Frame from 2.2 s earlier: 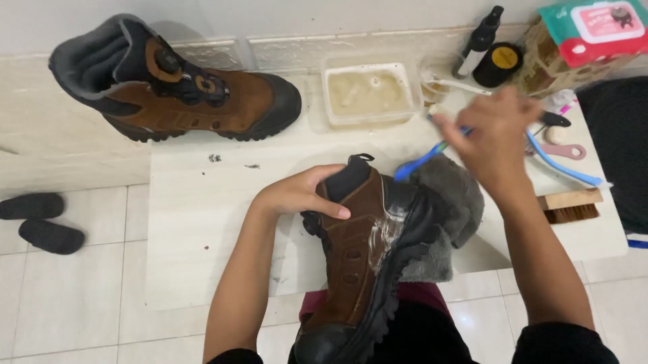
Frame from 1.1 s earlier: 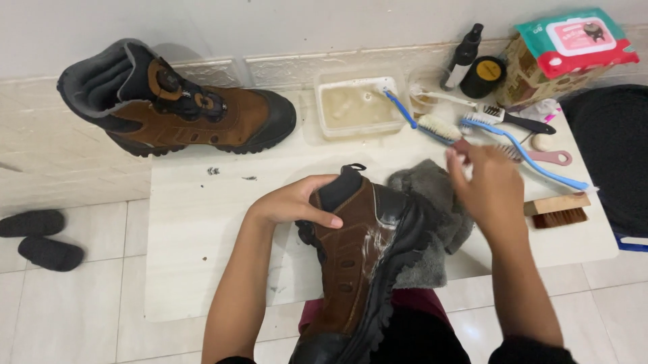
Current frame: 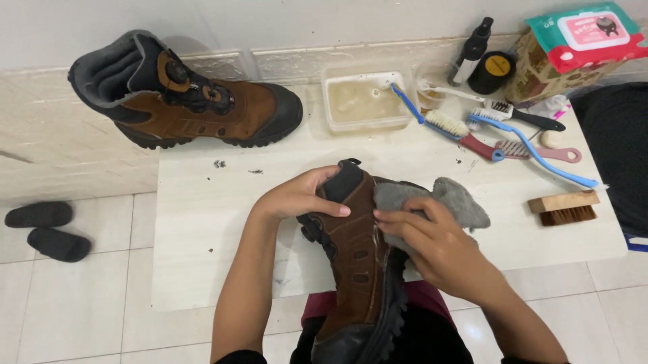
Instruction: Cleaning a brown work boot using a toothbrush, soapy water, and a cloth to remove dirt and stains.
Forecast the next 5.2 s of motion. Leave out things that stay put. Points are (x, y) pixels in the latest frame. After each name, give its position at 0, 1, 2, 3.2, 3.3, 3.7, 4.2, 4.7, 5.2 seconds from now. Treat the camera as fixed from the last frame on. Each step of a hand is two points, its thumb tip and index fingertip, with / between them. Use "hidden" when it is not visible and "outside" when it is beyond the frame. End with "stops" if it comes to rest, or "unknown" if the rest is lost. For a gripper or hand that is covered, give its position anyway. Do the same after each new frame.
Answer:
grey cloth: (435, 207) (437, 209) (428, 208) (410, 212) (416, 217) (413, 215) (436, 205) (426, 222) (441, 233)
left hand: (335, 215)/(341, 183) (333, 214)/(339, 182) (332, 214)/(338, 187) (345, 212)/(339, 168) stops
right hand: (415, 237)/(382, 230) (418, 200)/(395, 207) (402, 221)/(391, 231) (405, 227)/(367, 227) (393, 236)/(374, 242) (387, 239)/(371, 243) (402, 227)/(388, 231) (387, 276)/(379, 272) (440, 222)/(413, 225)

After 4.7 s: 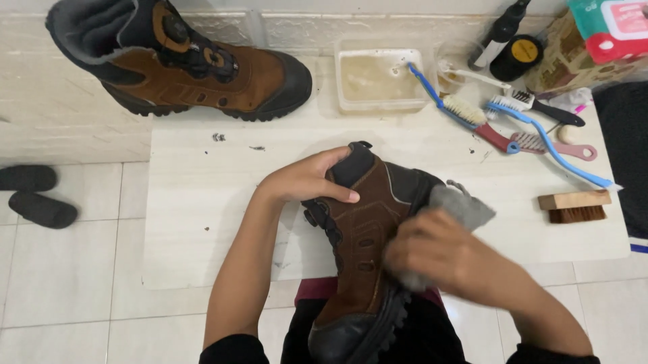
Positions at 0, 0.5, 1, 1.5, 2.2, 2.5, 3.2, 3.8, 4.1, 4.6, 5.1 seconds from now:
brown work boot: (368, 247) (370, 249) (371, 248) (378, 251) (402, 273) (336, 212) (338, 220) (333, 227) (332, 246) (338, 232) (388, 220)
grey cloth: (451, 217) (457, 228) (434, 242) (468, 236) (455, 238) (463, 225) (454, 216) (453, 216) (454, 215) (452, 212) (455, 208)
left hand: (354, 197)/(347, 148) (355, 197)/(347, 149) (349, 201)/(351, 160) (354, 183)/(356, 164) (445, 229)/(435, 188) (355, 136)/(346, 98) (391, 190)/(357, 147) (351, 165)/(323, 180) (299, 159)/(314, 176) (320, 166)/(301, 194) (389, 151)/(356, 174)
right hand: (401, 270)/(391, 265) (458, 216)/(430, 217) (437, 234)/(427, 229) (504, 215)/(517, 204) (512, 262)/(483, 188) (458, 233)/(445, 201) (431, 217)/(421, 212) (437, 214)/(426, 217) (438, 213)/(427, 216) (432, 208)/(422, 212) (423, 111)/(441, 78)

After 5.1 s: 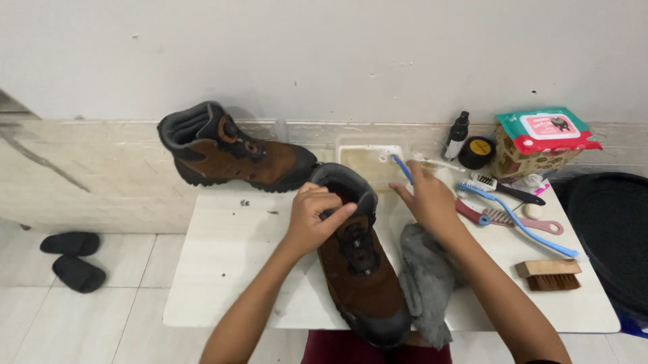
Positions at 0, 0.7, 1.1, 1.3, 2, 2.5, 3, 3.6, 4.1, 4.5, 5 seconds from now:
brown work boot: (357, 258) (355, 238) (354, 233) (354, 234) (355, 234) (353, 234) stops
small blue toothbrush: (407, 173) (415, 183) (417, 187) (422, 176) (377, 218) (375, 215) (392, 199) (374, 221) (386, 201) (346, 230) (402, 233)
left hand: (355, 205)/(334, 223) (369, 205)/(340, 215) (367, 195)/(339, 210) (365, 196)/(342, 213) (366, 195)/(343, 211) (365, 196)/(344, 215) (364, 195)/(341, 210) (362, 190)/(338, 206) (360, 191)/(342, 209) (359, 195)/(342, 217) (361, 192)/(345, 214)
right hand: (395, 187)/(407, 164) (413, 187)/(415, 184) (428, 188)/(434, 188) (436, 178)/(432, 172) (368, 185)/(391, 193) (365, 181)/(386, 190) (393, 161)/(410, 180) (382, 187)/(397, 206) (392, 168)/(408, 184) (336, 205)/(355, 209) (403, 219)/(419, 220)

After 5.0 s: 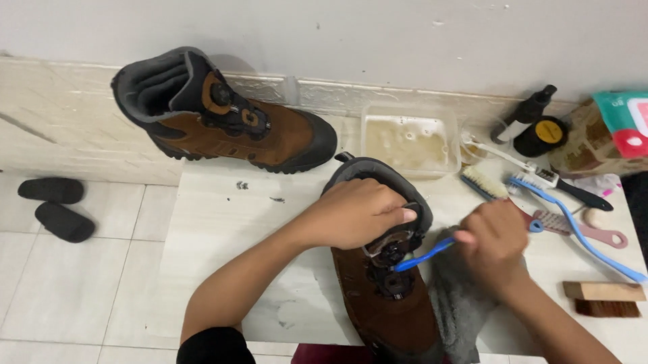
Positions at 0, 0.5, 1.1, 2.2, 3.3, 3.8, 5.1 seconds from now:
small blue toothbrush: (442, 246) (454, 227) (437, 224) (400, 304) (452, 217) (423, 234) (475, 130)
left hand: (408, 209)/(382, 236) (410, 218)/(377, 239) (413, 225)/(374, 231) (414, 219)/(371, 223) (414, 207)/(382, 233) (413, 205)/(382, 234) (413, 212)/(401, 200)
right hand: (454, 240)/(468, 233) (472, 206)/(496, 208) (450, 188)/(469, 202) (385, 267)/(397, 252) (453, 185)/(481, 207) (434, 206)/(463, 219) (486, 116)/(503, 128)

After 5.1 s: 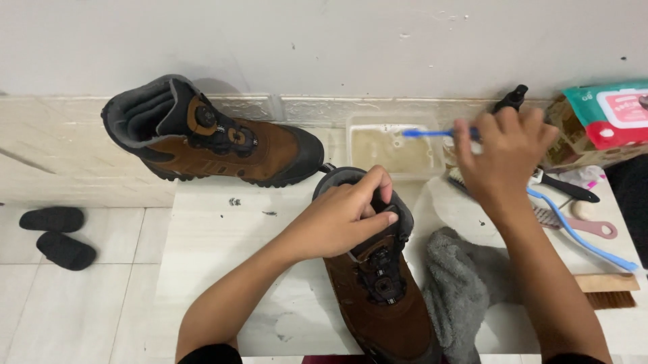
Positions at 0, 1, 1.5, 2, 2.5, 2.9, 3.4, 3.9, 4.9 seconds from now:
small blue toothbrush: (452, 133) (398, 239) (423, 214) (419, 225) (408, 253) (408, 256) (418, 256) (425, 269) (430, 270)
left hand: (394, 217)/(382, 206) (382, 212)/(389, 204) (392, 217)/(397, 200) (392, 230)/(413, 189) (387, 221)/(407, 181) (386, 216)/(402, 180) (386, 217)/(401, 185) (395, 223)/(400, 189) (389, 226)/(408, 200)
right hand: (460, 120)/(479, 131) (400, 209)/(429, 225) (433, 177)/(456, 200) (419, 183)/(447, 198) (421, 221)/(442, 229) (427, 232)/(446, 240) (437, 230)/(446, 243) (425, 277)/(445, 269) (431, 280)/(441, 250)

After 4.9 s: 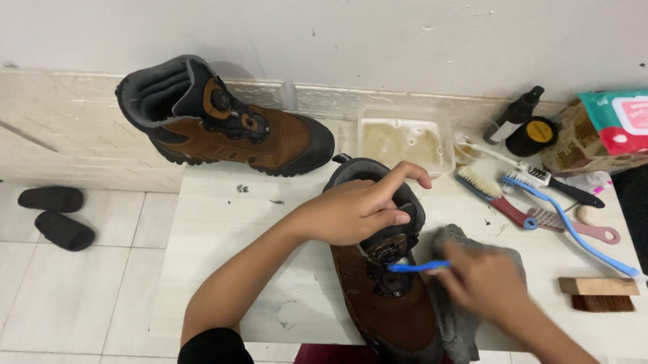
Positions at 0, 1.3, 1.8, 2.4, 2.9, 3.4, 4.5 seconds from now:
small blue toothbrush: (435, 265) (446, 211) (461, 198) (454, 213) stops
grey cloth: (471, 275) (471, 275) (471, 275) (479, 282) (462, 277) (443, 267) (404, 267)
left hand: (404, 217)/(424, 192) (411, 215)/(368, 215) (415, 223)/(374, 226) (412, 222)/(371, 223) (384, 213)/(370, 226) (390, 208)/(376, 236) (408, 208)/(367, 215)
right hand: (435, 275)/(446, 245) (443, 209)/(469, 198) (497, 200)/(478, 194) (489, 276)/(514, 290) (442, 252)/(407, 235) (411, 254)/(401, 257) (396, 283)/(372, 263)

